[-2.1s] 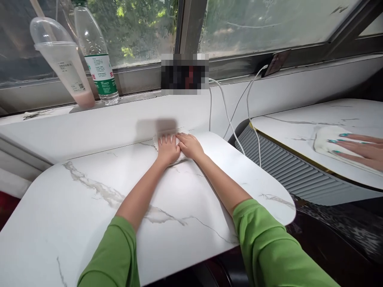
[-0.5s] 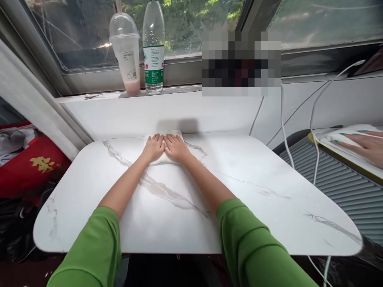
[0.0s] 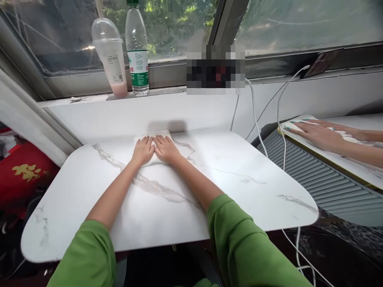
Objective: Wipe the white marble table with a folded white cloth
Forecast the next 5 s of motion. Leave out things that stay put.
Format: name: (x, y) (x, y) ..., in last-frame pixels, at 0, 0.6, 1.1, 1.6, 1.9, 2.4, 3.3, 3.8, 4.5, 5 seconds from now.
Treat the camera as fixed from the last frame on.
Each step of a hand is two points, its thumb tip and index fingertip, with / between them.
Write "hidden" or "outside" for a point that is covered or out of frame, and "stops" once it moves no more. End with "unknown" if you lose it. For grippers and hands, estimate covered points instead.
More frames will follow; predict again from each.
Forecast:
folded white cloth: (153, 147) (139, 213) (124, 157) (124, 148) (119, 161) (67, 231) (97, 154) (98, 150) (111, 223) (119, 199)
left hand: (152, 144)/(152, 137) (136, 210)/(138, 192) (119, 153)/(123, 147) (120, 143)/(124, 138) (113, 159)/(117, 151) (56, 231)/(67, 208) (92, 152)/(97, 146) (94, 147)/(98, 141) (108, 218)/(112, 196) (116, 193)/(118, 179)
right hand: (157, 146)/(154, 138) (138, 218)/(138, 194) (123, 156)/(123, 147) (123, 146)/(124, 139) (116, 163)/(118, 151) (51, 246)/(65, 212) (90, 158)/(95, 147) (92, 152)/(96, 143) (109, 230)/(108, 204) (118, 199)/(117, 185)

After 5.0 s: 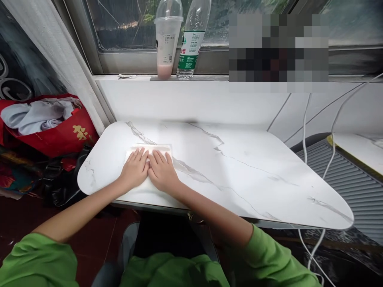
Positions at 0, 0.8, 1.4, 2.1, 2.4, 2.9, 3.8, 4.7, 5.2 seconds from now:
folded white cloth: (148, 167) (152, 126) (162, 143) (189, 167) (186, 132) (185, 127) (240, 190) (221, 132) (222, 128)
left hand: (147, 161)/(148, 151) (150, 121)/(152, 118) (161, 140)/(163, 133) (193, 167)/(194, 152) (187, 131)/(189, 124) (186, 124)/(189, 118) (255, 199)/(246, 174) (228, 130)/(224, 122) (227, 125)/(225, 118)
right hand: (150, 166)/(148, 155) (154, 122)/(151, 118) (164, 143)/(166, 132) (195, 163)/(191, 151) (191, 130)/(187, 125) (190, 123)/(187, 119) (252, 192)/(252, 170) (231, 128)/(224, 123) (230, 124)/(225, 118)

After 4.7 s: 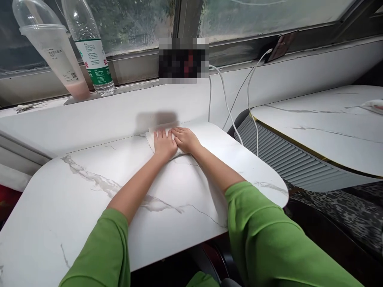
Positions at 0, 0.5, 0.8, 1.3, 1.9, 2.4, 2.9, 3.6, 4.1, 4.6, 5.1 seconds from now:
folded white cloth: (169, 142) (170, 137) (172, 146) (243, 192) (205, 146) (192, 133) (197, 155) (187, 190) (166, 142) (165, 139) (160, 177)
left hand: (173, 140)/(169, 131) (171, 134)/(169, 126) (177, 145)/(173, 134) (264, 203)/(245, 176) (212, 146)/(209, 135) (196, 127)/(194, 121) (205, 154)/(201, 141) (195, 190)/(194, 171) (168, 140)/(168, 132) (166, 137)/(167, 129) (160, 178)/(159, 161)
right hand: (176, 137)/(169, 131) (174, 131)/(169, 126) (178, 142)/(174, 133) (257, 192)/(239, 172) (213, 142)/(208, 132) (197, 125)/(192, 120) (206, 151)/(200, 139) (198, 184)/(190, 166) (171, 137)/(168, 130) (169, 134)/(167, 127) (165, 175)/(167, 159)

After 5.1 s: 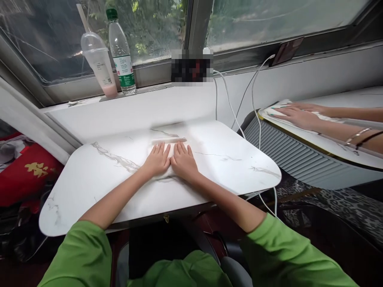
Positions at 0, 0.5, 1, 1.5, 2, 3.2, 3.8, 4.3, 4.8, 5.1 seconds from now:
folded white cloth: (169, 159) (148, 163) (143, 139) (141, 142) (135, 189) (116, 146) (107, 172) (74, 203) (88, 163) (93, 152)
left hand: (169, 159)/(169, 146) (146, 161)/(146, 153) (137, 138)/(139, 134) (137, 141)/(137, 135) (129, 185)/(131, 171) (110, 143)/(113, 138) (100, 172)/(103, 162) (62, 202)/(70, 192) (83, 160)/(87, 156) (89, 148)/(93, 145)
right hand: (173, 157)/(175, 145) (150, 162)/(150, 151) (142, 138)/(142, 132) (142, 141)/(142, 134) (132, 186)/(134, 171) (114, 144)/(116, 137) (101, 173)/(104, 161) (59, 211)/(71, 191) (82, 166)/(86, 155) (88, 153)/(92, 144)

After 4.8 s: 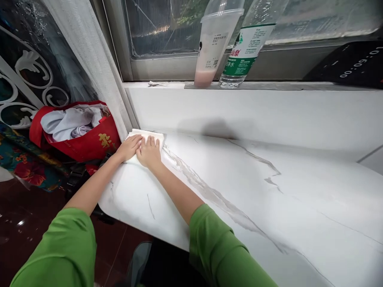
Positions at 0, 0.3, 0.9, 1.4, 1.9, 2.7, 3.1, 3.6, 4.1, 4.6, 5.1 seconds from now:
folded white cloth: (144, 147) (149, 136) (151, 138) (172, 186) (184, 178) (185, 139) (200, 164) (241, 235) (232, 154) (232, 145) (261, 188)
left hand: (140, 142)/(143, 138) (147, 131)/(150, 128) (149, 133)/(151, 129) (167, 181)/(168, 167) (181, 175)/(186, 163) (182, 135)/(185, 128) (198, 163)/(199, 150) (254, 235)/(245, 203) (232, 154)/(232, 142) (234, 141)/(232, 131) (276, 194)/(264, 169)
right hand: (139, 148)/(144, 137) (146, 136)/(151, 127) (149, 139)/(153, 129) (169, 191)/(169, 171) (184, 178)/(185, 162) (189, 137)/(186, 128) (205, 166)/(202, 151) (255, 232)/(241, 201) (241, 154)/(234, 142) (241, 141)/(232, 132) (280, 191)/(266, 169)

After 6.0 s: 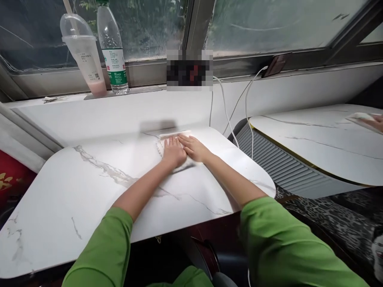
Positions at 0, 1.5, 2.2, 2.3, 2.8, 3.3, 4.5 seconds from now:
folded white cloth: (178, 150) (231, 177) (194, 133) (195, 133) (192, 145) (159, 196) (140, 145)
left hand: (182, 148)/(176, 139) (238, 171)/(225, 155) (198, 129)/(195, 123) (198, 129)/(195, 123) (196, 144)/(192, 135) (155, 189)/(153, 174) (136, 144)/(135, 137)
right hand: (183, 147)/(176, 139) (237, 166)/(221, 154) (199, 127)/(193, 123) (199, 127)/(193, 123) (198, 142)/(193, 135) (160, 191)/(154, 172) (140, 143)/(139, 136)

